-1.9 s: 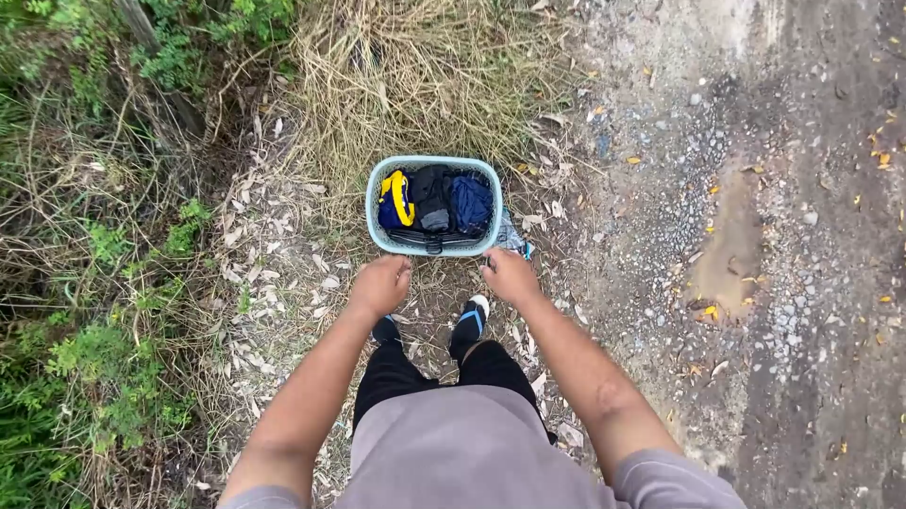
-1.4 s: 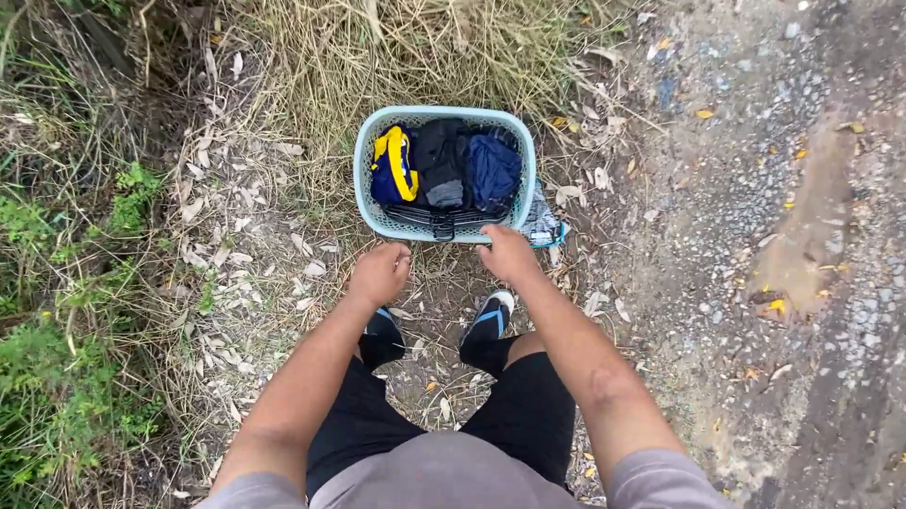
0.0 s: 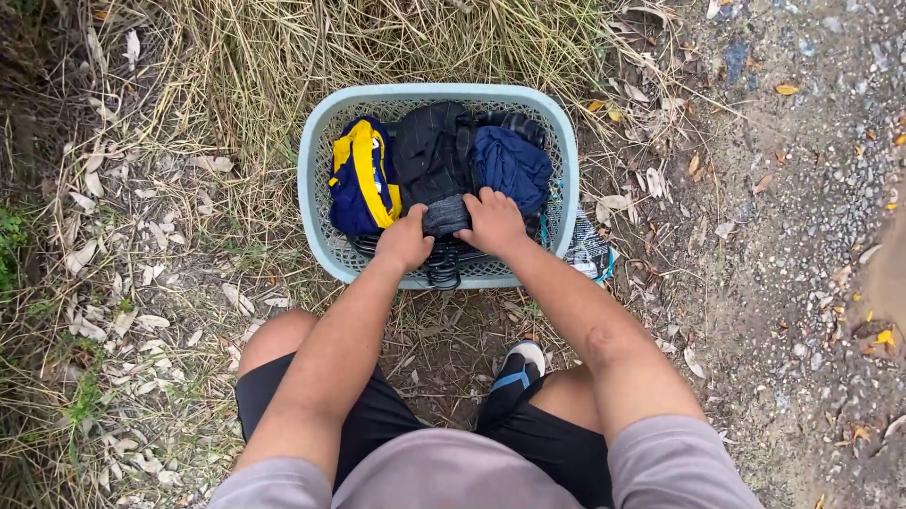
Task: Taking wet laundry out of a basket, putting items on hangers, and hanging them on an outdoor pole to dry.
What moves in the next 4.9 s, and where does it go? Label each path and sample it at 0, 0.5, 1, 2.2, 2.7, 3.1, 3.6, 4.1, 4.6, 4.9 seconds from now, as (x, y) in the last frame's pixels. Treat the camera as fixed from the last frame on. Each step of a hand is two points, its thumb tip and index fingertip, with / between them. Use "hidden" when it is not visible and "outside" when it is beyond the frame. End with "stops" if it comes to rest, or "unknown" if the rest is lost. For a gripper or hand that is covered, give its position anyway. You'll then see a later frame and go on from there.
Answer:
black plastic hanger: hidden hidden hidden (450, 246) (446, 235) (437, 226) (425, 212) (478, 133) (480, 155) (465, 161)
left hand: (432, 235)/(422, 209) (431, 238)/(423, 208) (427, 220)/(411, 184) (437, 253)/(424, 255) (417, 232)/(407, 238) (405, 211)/(394, 228) (409, 195)/(396, 214) (383, 180)/(376, 192) (423, 235)/(411, 218) (421, 241)/(400, 203)
right hand: (460, 233)/(466, 198) (462, 222)/(461, 200) (451, 187)/(447, 178) (469, 230)/(467, 224) (482, 242)/(473, 224) (471, 227)/(466, 219) (433, 222)/(432, 211) (512, 162)/(498, 164) (484, 185)/(474, 174) (470, 195)/(464, 202)

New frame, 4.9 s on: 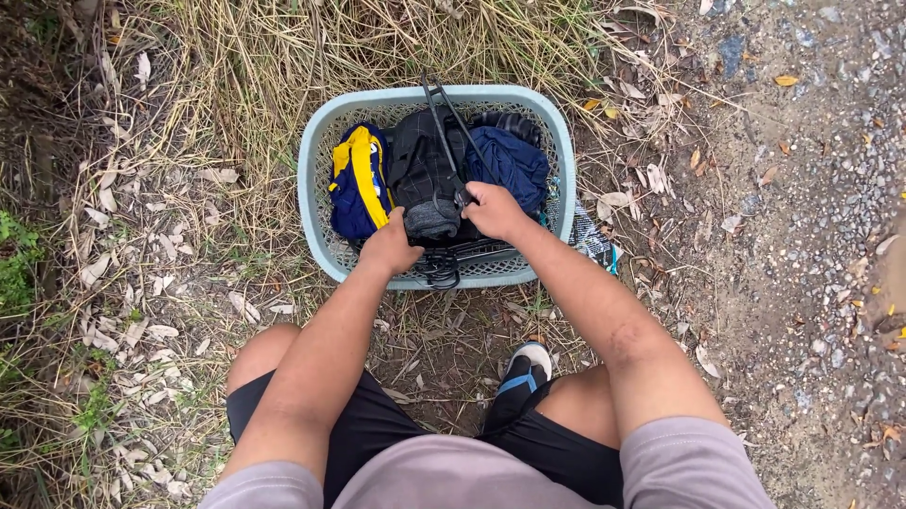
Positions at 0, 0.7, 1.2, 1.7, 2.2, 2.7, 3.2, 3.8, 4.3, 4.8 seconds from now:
black plastic hanger: (460, 167) (455, 173) (456, 168) (448, 165) (449, 156) (446, 154) (456, 140) (496, 138) (497, 127) (495, 126)
left hand: (420, 247)/(399, 211) (427, 239)/(426, 202) (428, 236)/(427, 206) (415, 236)/(424, 200) (421, 214)/(428, 181) (409, 188)/(423, 174) (421, 194)/(421, 162) (397, 188)/(402, 163) (395, 189)/(405, 167) (393, 191)/(400, 170)
right hand: (466, 200)/(460, 208) (445, 215)/(455, 217) (446, 223)/(458, 215) (439, 222)/(453, 218) (435, 215)/(455, 208) (440, 200)/(443, 184) (449, 180)/(461, 163) (481, 174)/(489, 154) (478, 174)/(481, 149) (485, 168)/(492, 142)

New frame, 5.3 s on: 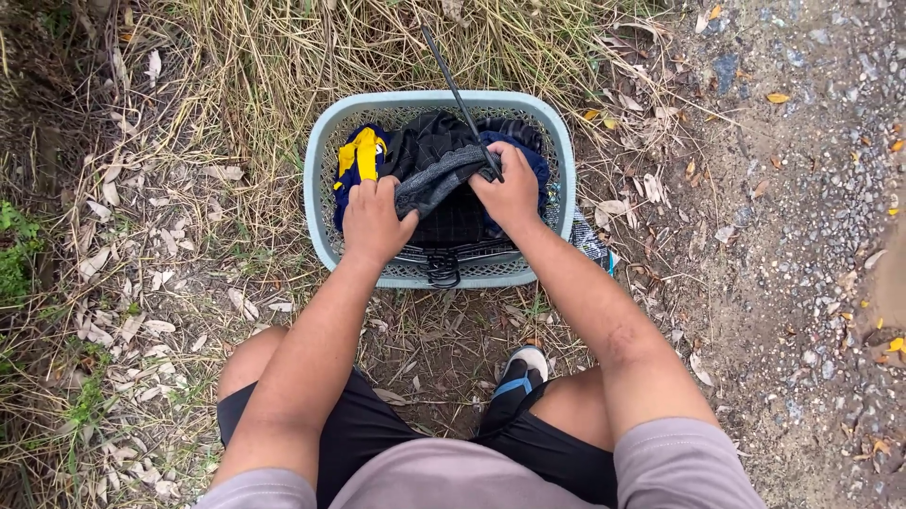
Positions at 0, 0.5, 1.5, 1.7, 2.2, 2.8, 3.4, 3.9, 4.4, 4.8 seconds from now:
black shorts with grey waistband: (440, 175) (436, 168) (427, 162) (429, 161) (433, 161) (425, 143) hidden hidden hidden hidden
black plastic hanger: (477, 139) (493, 136) (480, 131) (481, 128) (499, 108) (509, 58) hidden hidden hidden hidden
left hand: (411, 215)/(395, 185) (368, 190)/(364, 169) (368, 189)/(373, 170) (373, 187)/(377, 172) (386, 182)/(370, 174) (309, 118)/(304, 90) unknown
right hand: (473, 174)/(487, 152) (508, 167)/(509, 137) (487, 163)/(485, 157) (489, 157)/(494, 148) (504, 143)/(503, 127) (543, 103)/(537, 93) unknown

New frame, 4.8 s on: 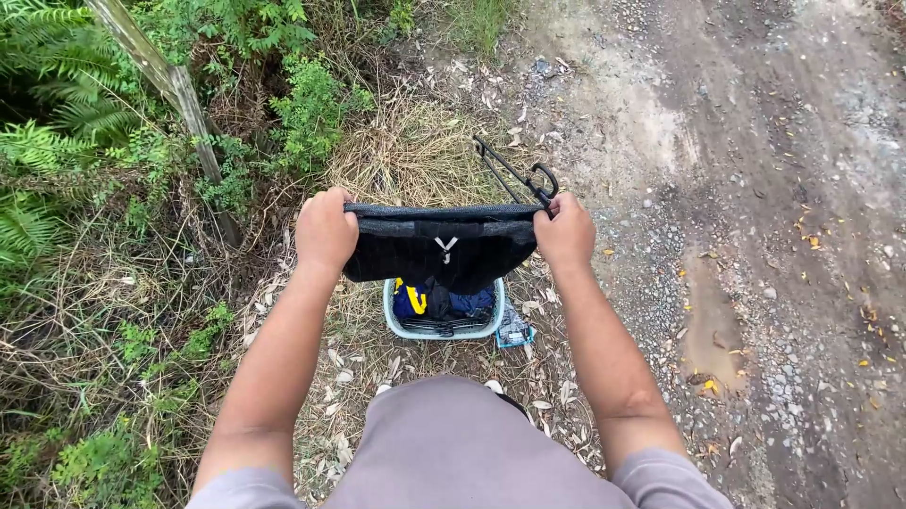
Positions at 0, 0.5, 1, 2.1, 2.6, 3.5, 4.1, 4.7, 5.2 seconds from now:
black shorts with grey waistband: (439, 247) (437, 253) (437, 250) (429, 265) (436, 258) (381, 272) (386, 250) (391, 265) (402, 239)
black plastic hanger: (527, 188) (556, 189) (541, 210) (541, 204) (543, 206) (463, 248) stops
left hand: (342, 213)/(347, 200) (317, 206)/(314, 200) (349, 208)/(348, 198) (311, 218)/(319, 217) (326, 222)/(333, 220) (378, 200)/(383, 192) (367, 184)/(370, 178) (388, 187)/(391, 179) (396, 176)/(396, 165)
right hand: (542, 215)/(548, 213) (576, 217)/(577, 221) (532, 223)/(530, 211) (545, 228)/(547, 233) (538, 232)/(535, 231) (486, 243)/(473, 249) (496, 240)/(485, 255) (502, 239)/(488, 268) (480, 252)/(474, 266)

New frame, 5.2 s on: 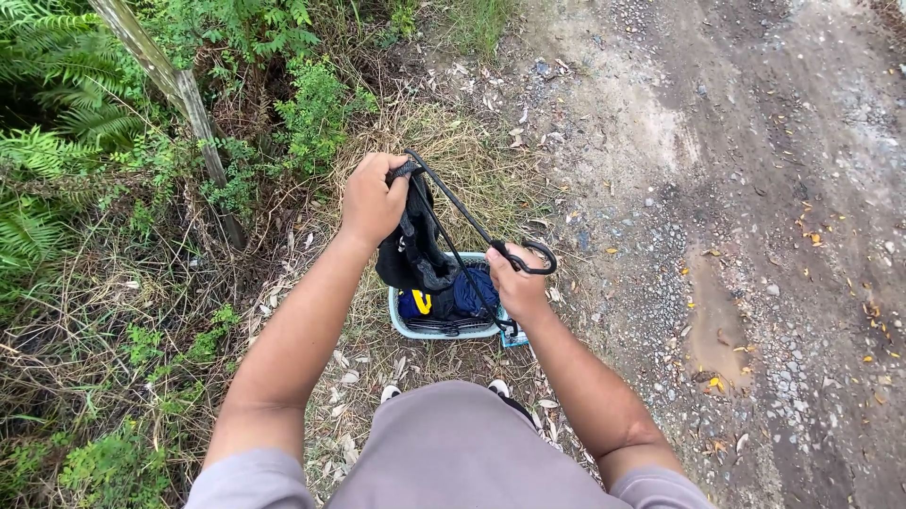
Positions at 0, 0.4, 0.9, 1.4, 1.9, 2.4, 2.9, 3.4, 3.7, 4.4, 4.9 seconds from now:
black shorts with grey waistband: (412, 238) (432, 198) (439, 174) (446, 164) (465, 167) (479, 169) (448, 213) (443, 257) (453, 271) (434, 283) (436, 265)
black plastic hanger: (477, 247) (486, 218) (499, 190) (498, 157) (516, 145) (519, 147) (476, 170) (455, 191) (462, 208) (458, 210) (450, 199)
left hand: (406, 175)/(406, 164) (423, 210)/(411, 178) (423, 253)/(430, 233) (452, 267)/(459, 257) (455, 275)/(459, 264) (460, 280)/(466, 271) (477, 280)/(480, 268) (435, 246)/(444, 233) (403, 224)/(400, 209) (397, 213)/(392, 211) (388, 209)/(388, 207)
right hand: (490, 250)/(483, 263) (507, 233)/(495, 241) (521, 202)/(507, 208) (515, 166)/(499, 169) (538, 147)/(518, 150) (539, 147)/(520, 147) (483, 159)/(473, 161) (462, 180)/(468, 196) (468, 202)/(480, 221) (510, 233)/(508, 221) (519, 213)/(524, 207)

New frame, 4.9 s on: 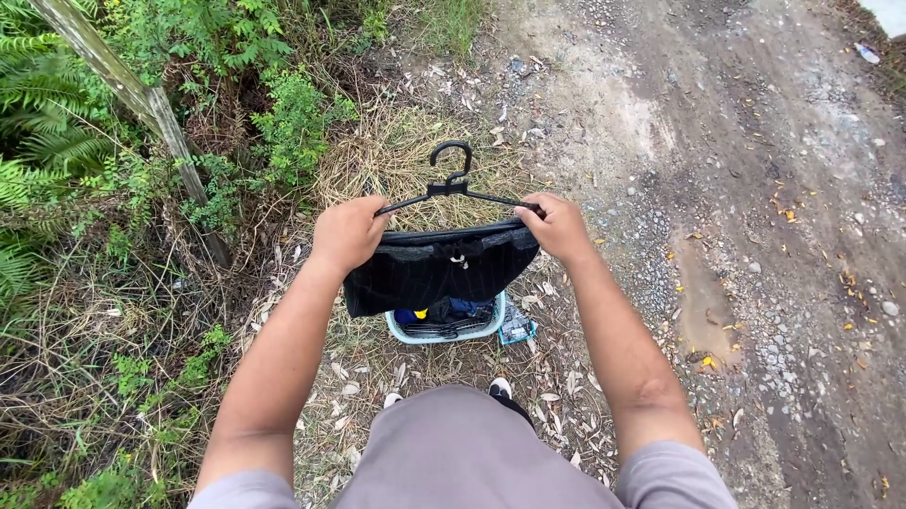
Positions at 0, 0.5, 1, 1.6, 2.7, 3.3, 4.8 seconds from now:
black shorts with grey waistband: (439, 269) (437, 266) (436, 268) (432, 268) (435, 284) (431, 277) (398, 303)
black plastic hanger: (449, 202) (452, 184) (455, 200) (466, 204) (451, 211) (438, 203) (379, 220)
left hand: (388, 216)/(387, 215) (368, 226)/(350, 211) (386, 241)/(360, 198) (357, 216)/(368, 208) (394, 218)/(374, 222) (382, 212)/(361, 218) (324, 233)/(297, 243)
right hand: (518, 211)/(521, 205) (518, 184)/(519, 189) (475, 187)/(477, 187) (485, 192)/(498, 201) (482, 221)/(475, 197) (505, 244)/(519, 229) (476, 246)/(463, 243)

